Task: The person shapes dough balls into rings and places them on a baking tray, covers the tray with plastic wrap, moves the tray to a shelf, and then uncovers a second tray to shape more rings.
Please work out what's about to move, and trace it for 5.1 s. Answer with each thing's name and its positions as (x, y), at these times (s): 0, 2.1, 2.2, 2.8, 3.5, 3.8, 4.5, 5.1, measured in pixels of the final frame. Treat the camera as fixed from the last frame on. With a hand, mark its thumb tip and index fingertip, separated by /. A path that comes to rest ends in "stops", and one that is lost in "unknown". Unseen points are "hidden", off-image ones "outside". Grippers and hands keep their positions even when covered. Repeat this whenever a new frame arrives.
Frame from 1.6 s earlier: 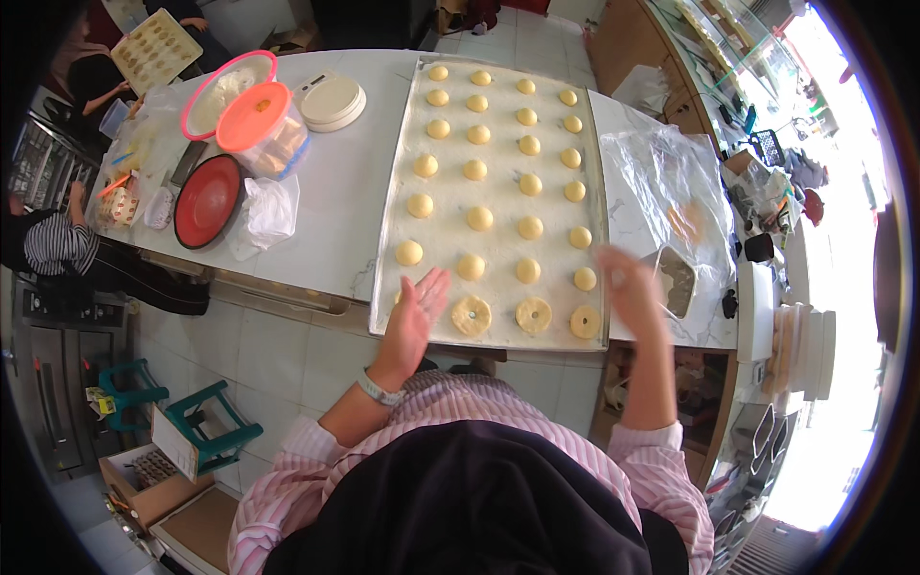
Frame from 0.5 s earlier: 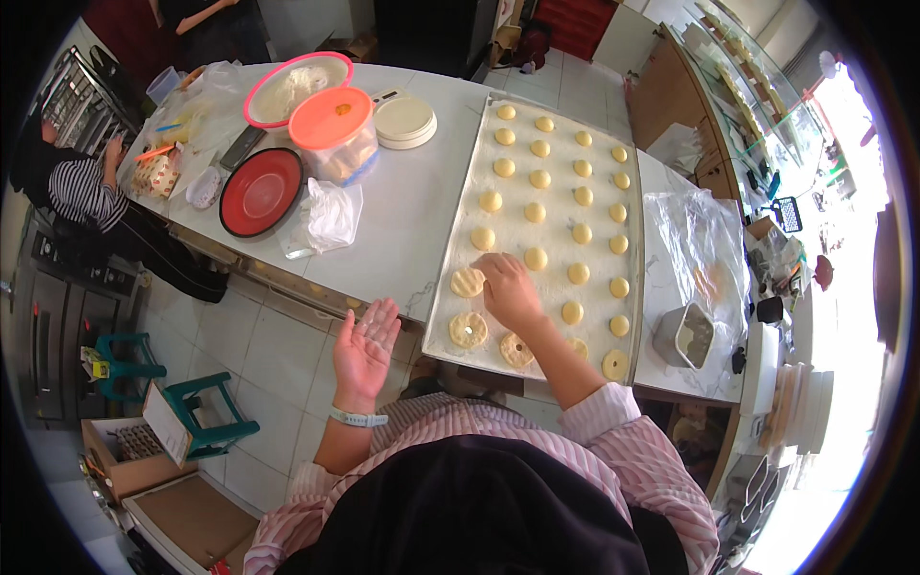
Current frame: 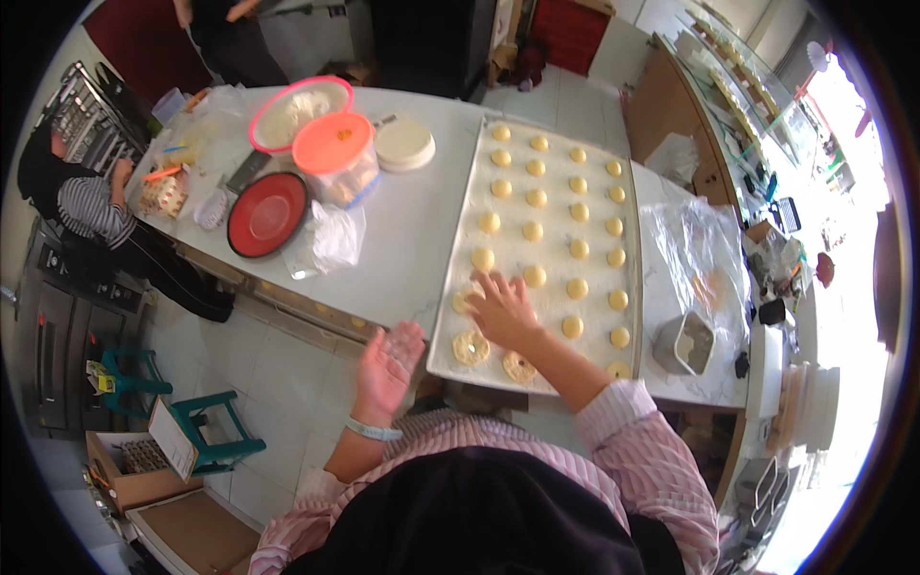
pale yellow dough piece: (466, 299) (525, 344) (524, 344) (531, 345) (521, 345) (510, 341) (477, 300) (477, 300)
left hand: (379, 333)/(406, 326) (510, 323)/(514, 318) (509, 322)/(514, 318) (518, 325)/(522, 327) (511, 321)/(515, 325) (502, 318)/(507, 327) (438, 276)/(440, 275) (501, 332)/(494, 291)
right hand: (479, 313)/(473, 300) (530, 328)/(525, 313) (531, 331)/(525, 316) (540, 336)/(535, 322) (530, 335)/(527, 317) (518, 331)/(516, 314) (487, 299)/(487, 288) (684, 341)/(683, 343)

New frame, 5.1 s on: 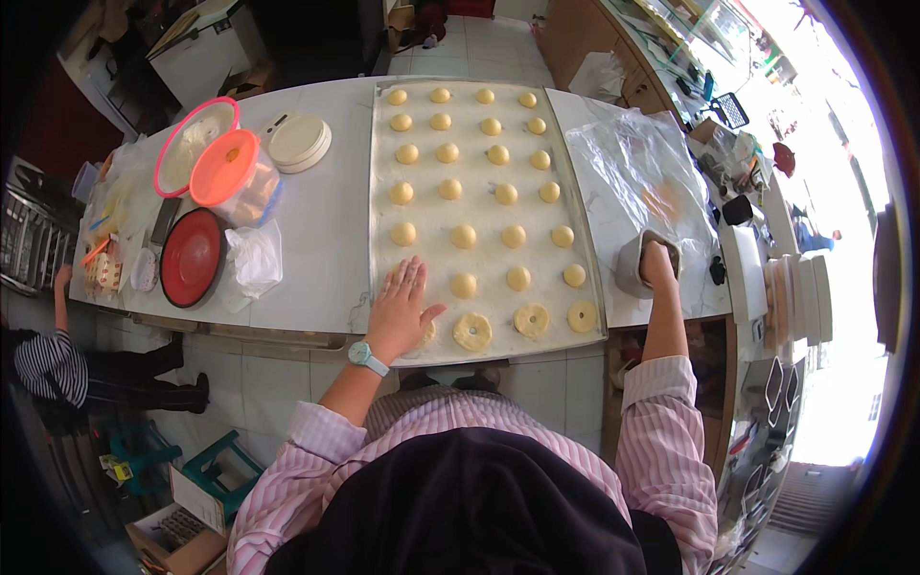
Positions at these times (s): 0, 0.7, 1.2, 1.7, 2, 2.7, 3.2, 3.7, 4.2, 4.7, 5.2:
pale yellow dough piece: (464, 285) (461, 279) (455, 287) (453, 286) (454, 295) (477, 281) (485, 296) (495, 300) (496, 302) (494, 302) (488, 303)
left hand: (437, 305)/(417, 266) (334, 294)/(387, 281) (334, 304)/(370, 290) (396, 310)/(422, 308) (447, 295)/(455, 301) (471, 285)/(465, 268) (473, 282)/(474, 272) (479, 284)/(484, 283) stops
right hand: (639, 253)/(638, 255) (439, 327)/(445, 279) (474, 295)/(464, 275) (464, 303)/(461, 286) (458, 309)/(463, 288) (483, 286)/(482, 266) (489, 288)/(484, 274) (499, 293)/(493, 278) (502, 293)/(496, 280) (501, 294)/(494, 280) (493, 298)/(486, 280)

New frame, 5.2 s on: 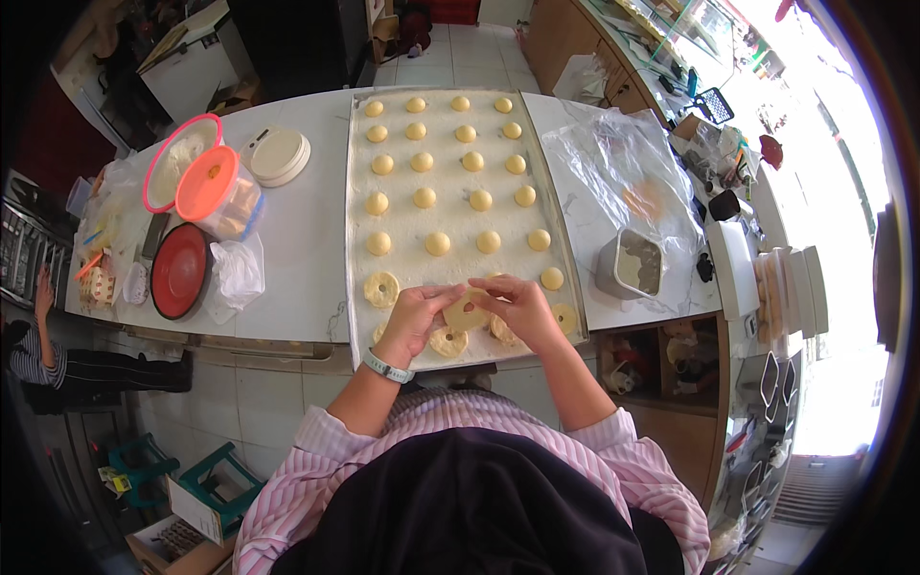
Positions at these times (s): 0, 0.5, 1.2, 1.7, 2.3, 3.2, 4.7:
pale yellow dough piece: (467, 309) (443, 291) stops
left hand: (460, 291)/(466, 292) (382, 255)/(390, 250) (472, 319)/(457, 275) (475, 259)/(503, 270) (372, 277)/(414, 272) (385, 280)/(411, 274) (481, 286)/(483, 284)
right hand: (473, 305)/(468, 287) (448, 291)/(443, 275) (626, 254)/(631, 255) (590, 268)/(587, 256) (474, 309)/(488, 272) (492, 302)/(494, 269) (481, 294)/(489, 274)

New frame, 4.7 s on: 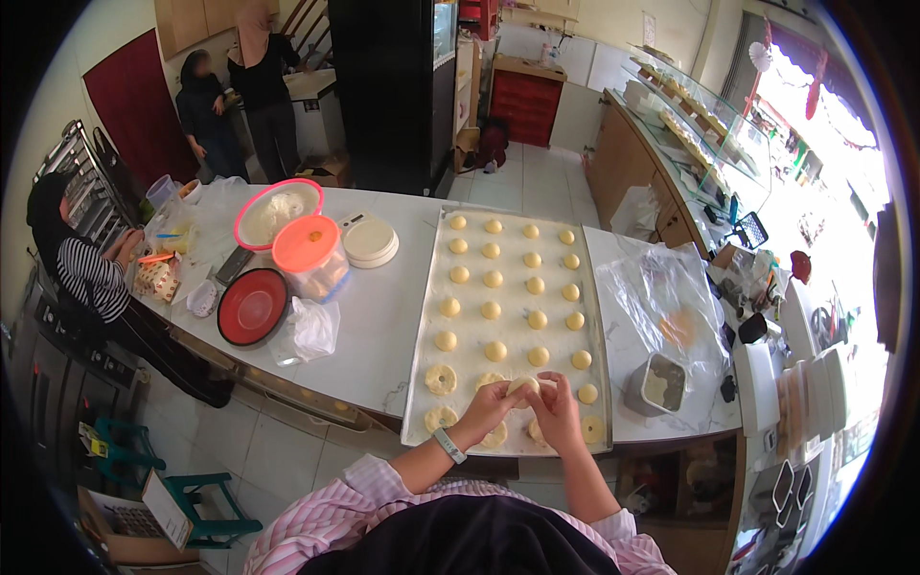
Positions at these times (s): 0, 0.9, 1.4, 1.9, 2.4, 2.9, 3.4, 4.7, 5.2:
pale yellow dough piece: (523, 390) (487, 389) (487, 395) (523, 398) (560, 390) (555, 387) (542, 404) (536, 390) (538, 389)
left hand: (526, 390)/(528, 390) (480, 379)/(489, 375) (484, 380)/(493, 378) (519, 383)/(524, 381) (552, 378)/(555, 377) (549, 373)/(552, 373) (546, 383)/(547, 390) (538, 413)/(536, 378) (540, 426)/(541, 386)
right hand: (526, 397)/(534, 381) (496, 393)/(499, 380) (496, 392)/(499, 377) (531, 392)/(532, 379) (567, 383)/(564, 369) (564, 382)/(559, 369) (549, 399)/(544, 381) (650, 382)/(650, 377) (551, 411)/(558, 388)

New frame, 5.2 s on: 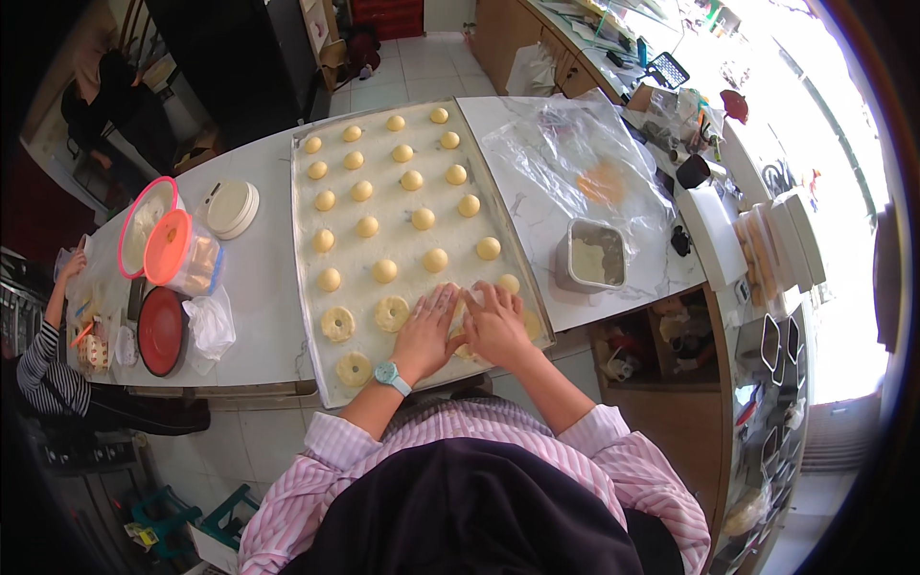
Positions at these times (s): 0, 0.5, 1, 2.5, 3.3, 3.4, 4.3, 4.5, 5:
pale yellow dough piece: (507, 285) (502, 286) (497, 287) (479, 287) (492, 294) (493, 293) (521, 306) (514, 314) (518, 320)
left hand: (468, 336)/(453, 291) (444, 308)/(433, 277) (424, 308)/(421, 284) (475, 292)/(479, 296) (488, 293)/(480, 279) (489, 293)/(482, 280) (507, 299)/(507, 291) (502, 302)/(503, 294) (503, 306)/(504, 301)
right hand: (473, 317)/(474, 289) (487, 313)/(503, 273) (487, 311)/(508, 272) (485, 325)/(490, 296) (508, 296)/(501, 281) (509, 294)/(502, 278) (528, 298)/(518, 290) (524, 306)/(514, 293) (525, 311)/(514, 297)

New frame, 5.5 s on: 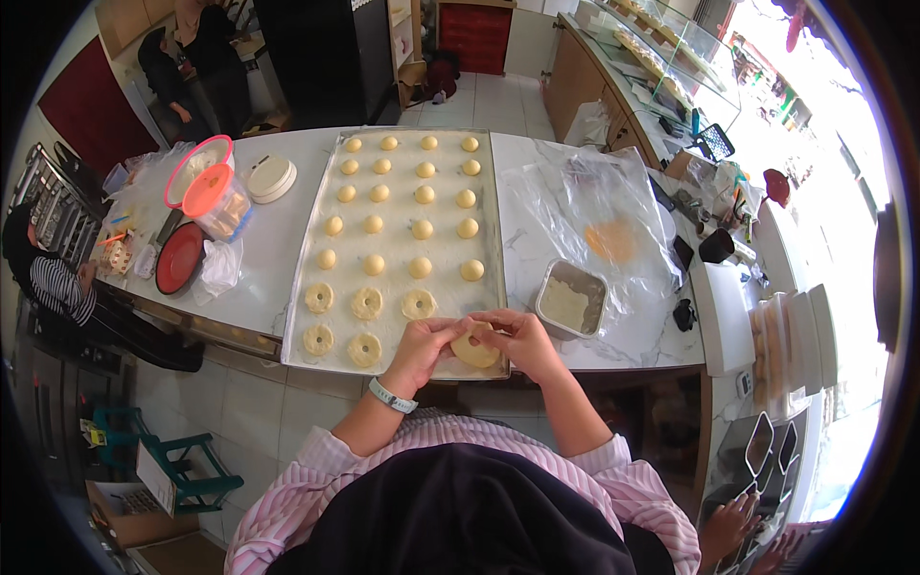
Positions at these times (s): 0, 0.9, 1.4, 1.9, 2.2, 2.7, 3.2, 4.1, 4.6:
pale yellow dough piece: (473, 342) (473, 309) stops
pale yellow dough piece: (471, 269) (471, 269) (471, 269) (471, 269) (471, 269) (472, 271) (473, 274) (406, 289) (403, 285)
left hand: (464, 321)/(471, 326) (434, 308)/(432, 305) (489, 328)/(497, 301) (462, 288)/(470, 272) (409, 273)/(462, 284) (352, 277)/(387, 274) (347, 277)/(372, 273) (408, 297)/(417, 301) (404, 293)/(408, 287)
right hand: (483, 330)/(477, 318) (491, 304)/(485, 289) (565, 302)/(561, 300) (555, 298)/(553, 290) (456, 311)/(475, 277) (446, 296)/(469, 264) (492, 286)/(483, 275) (409, 312)/(415, 294) (411, 292)/(416, 276)

